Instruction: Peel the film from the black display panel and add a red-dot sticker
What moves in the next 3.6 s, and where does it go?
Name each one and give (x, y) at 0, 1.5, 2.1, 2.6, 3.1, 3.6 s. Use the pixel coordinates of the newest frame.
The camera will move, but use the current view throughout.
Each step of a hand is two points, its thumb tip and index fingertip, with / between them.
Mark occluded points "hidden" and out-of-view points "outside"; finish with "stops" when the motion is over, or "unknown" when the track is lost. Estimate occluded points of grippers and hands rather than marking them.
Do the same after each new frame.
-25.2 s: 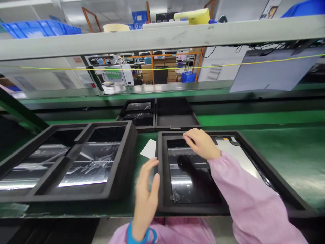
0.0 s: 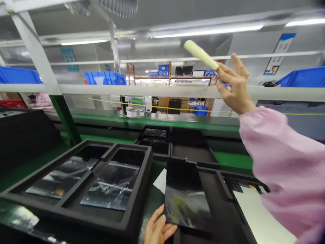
black display panel: (186, 195) (180, 190) (180, 190) (180, 190) (180, 190) (183, 194)
clear protective film: (186, 200) (178, 193) (178, 193) (178, 193) (181, 198) (183, 201)
yellow sheet of red-dot stickers: (202, 55) (161, 210) (121, 214) (122, 214) (168, 209) (236, 215)
left hand: (166, 214)/(166, 207) (170, 223)/(179, 227) (134, 219)/(135, 210) (134, 222)/(136, 213) (167, 225)/(174, 222) (171, 207)/(172, 216)
right hand: (218, 85)/(211, 73) (181, 218)/(179, 223) (167, 217)/(167, 223) (167, 218)/(168, 221) (183, 189)/(173, 192) (243, 192)/(246, 186)

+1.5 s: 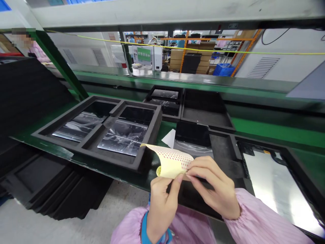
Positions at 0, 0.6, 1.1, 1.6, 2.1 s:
black display panel: (194, 144) (194, 144) (194, 144) (194, 144) (194, 152)
clear protective film: (194, 148) (194, 148) (194, 148) (194, 154) (194, 157)
yellow sheet of red-dot stickers: (170, 161) (133, 159) (134, 160) (177, 161) (243, 172)
left hand: (179, 173)/(188, 176) (144, 166)/(145, 159) (144, 168)/(146, 161) (177, 174)/(183, 172) (180, 160)/(179, 165)
right hand: (193, 172)/(190, 176) (174, 165)/(174, 169) (174, 166)/(174, 168) (197, 147)/(184, 149) (261, 156)/(267, 151)

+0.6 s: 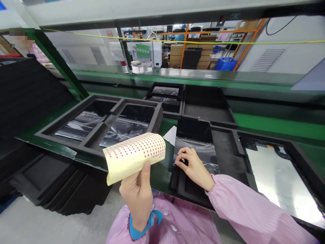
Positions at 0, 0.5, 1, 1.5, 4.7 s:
black display panel: (196, 145) (196, 145) (196, 145) (196, 147) (178, 93)
yellow sheet of red-dot stickers: (135, 156) (136, 157) (179, 157) (246, 167) outside
left hand: (146, 162)/(147, 156) (146, 164)/(148, 157) (179, 170)/(185, 168) (181, 156)/(181, 161) (202, 166)/(202, 173)
right hand: (176, 162)/(176, 165) (176, 162)/(177, 164) (199, 143)/(186, 145) (265, 151)/(271, 146) (269, 108)/(267, 109)

